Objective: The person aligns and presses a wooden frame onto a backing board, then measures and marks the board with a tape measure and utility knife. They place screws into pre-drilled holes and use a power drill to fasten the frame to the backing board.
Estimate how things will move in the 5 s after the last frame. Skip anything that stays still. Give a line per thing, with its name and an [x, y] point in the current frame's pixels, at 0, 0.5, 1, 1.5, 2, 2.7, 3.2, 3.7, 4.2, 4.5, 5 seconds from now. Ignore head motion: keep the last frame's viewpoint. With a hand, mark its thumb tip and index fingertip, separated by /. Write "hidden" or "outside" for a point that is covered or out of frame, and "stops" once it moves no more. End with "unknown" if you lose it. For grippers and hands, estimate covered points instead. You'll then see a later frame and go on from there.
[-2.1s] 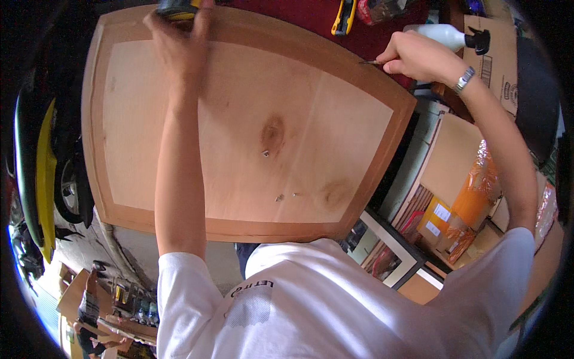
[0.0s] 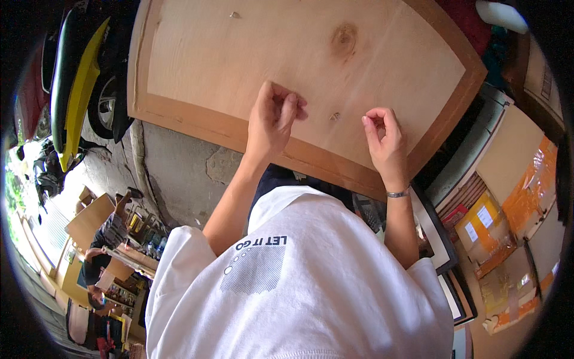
left hand: [291, 97]/[294, 101] [285, 213]/[293, 204] [272, 242]/[278, 229] [252, 190]/[253, 184] [208, 217]/[208, 215] [92, 134]/[93, 132] [91, 72]/[92, 70] [104, 4]/[106, 3] unknown
right hand: [366, 120]/[371, 116] [297, 220]/[296, 214] [281, 249]/[284, 245] [276, 199]/[283, 189] [234, 60]/[249, 61] [194, 39]/[210, 52] outside/[189, 4] outside outside unknown

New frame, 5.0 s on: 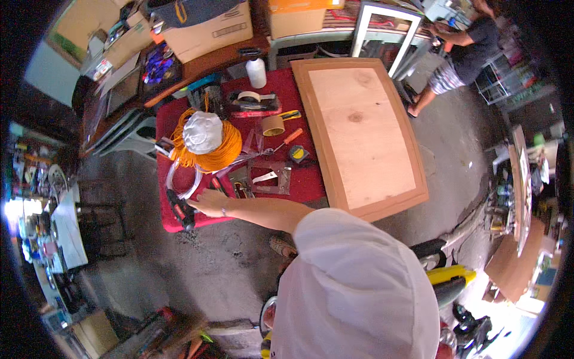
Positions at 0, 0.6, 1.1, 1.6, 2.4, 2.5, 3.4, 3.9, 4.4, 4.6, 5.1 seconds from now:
black and red cordless drill: [182, 210] [390, 217] [463, 232] [480, 192] [473, 119] [466, 106] [429, 71] [414, 68] [413, 68] [413, 69] [407, 64]
small metal hanger: hidden hidden hidden hidden [439, 102] [431, 95] [405, 95] [391, 89] stops
small screw: hidden hidden hidden hidden [440, 102] [432, 95] [405, 94] [391, 88] stops
left hand: [273, 301]/[272, 302] [258, 248]/[258, 247] [396, 202]/[395, 200] [425, 163]/[423, 162] [440, 103]/[438, 102] [433, 97]/[431, 96] [407, 96]/[405, 97] [393, 91]/[397, 98] stops
right hand: [203, 210]/[189, 200] [375, 232]/[381, 226] [451, 245]/[455, 238] [473, 201]/[473, 207] [473, 130]/[471, 127] [466, 117]/[464, 114] [435, 72]/[428, 71] [422, 68]/[417, 68] [422, 67]/[415, 68] [424, 67]/[410, 66] [419, 61]/[406, 56]

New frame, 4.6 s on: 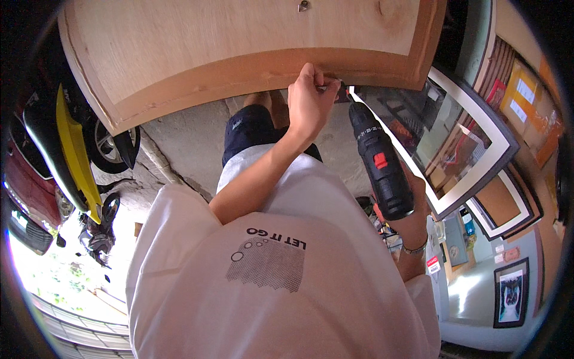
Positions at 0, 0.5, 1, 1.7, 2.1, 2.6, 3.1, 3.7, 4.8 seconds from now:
black and red cordless drill: [380, 162] [394, 153] [386, 145] [402, 150] [407, 142] [390, 152] stops
left hand: [336, 83]/[317, 87] [337, 82]/[316, 84] [337, 83]/[317, 84] [336, 83]/[318, 84] [334, 83]/[320, 81] [355, 69]/[362, 58] [339, 65]/[358, 56] [339, 67]/[356, 56] [345, 71]/[365, 55]
right hand: [372, 196]/[389, 160] [388, 186]/[408, 160] [386, 180]/[397, 146] [391, 188]/[408, 159] [394, 177]/[410, 156] [389, 182]/[396, 152] [385, 184]/[403, 146] [374, 185]/[398, 148] [384, 182]/[397, 144]

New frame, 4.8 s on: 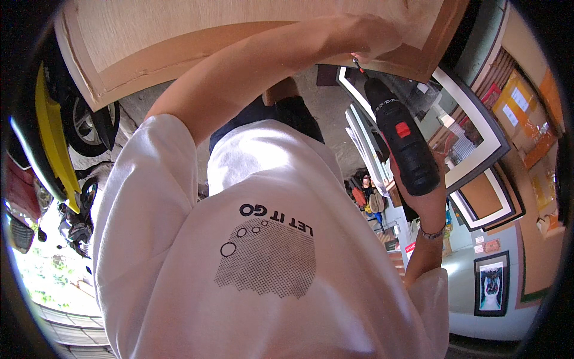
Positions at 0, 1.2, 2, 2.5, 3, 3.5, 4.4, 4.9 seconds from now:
black and red cordless drill: [403, 139] [411, 155] outside outside outside outside hidden hidden
left hand: [355, 55]/[376, 42] [415, 74]/[402, 44] outside [329, 0]/outside unknown
right hand: [393, 168]/[409, 133] [405, 167]/[434, 134] outside outside unknown

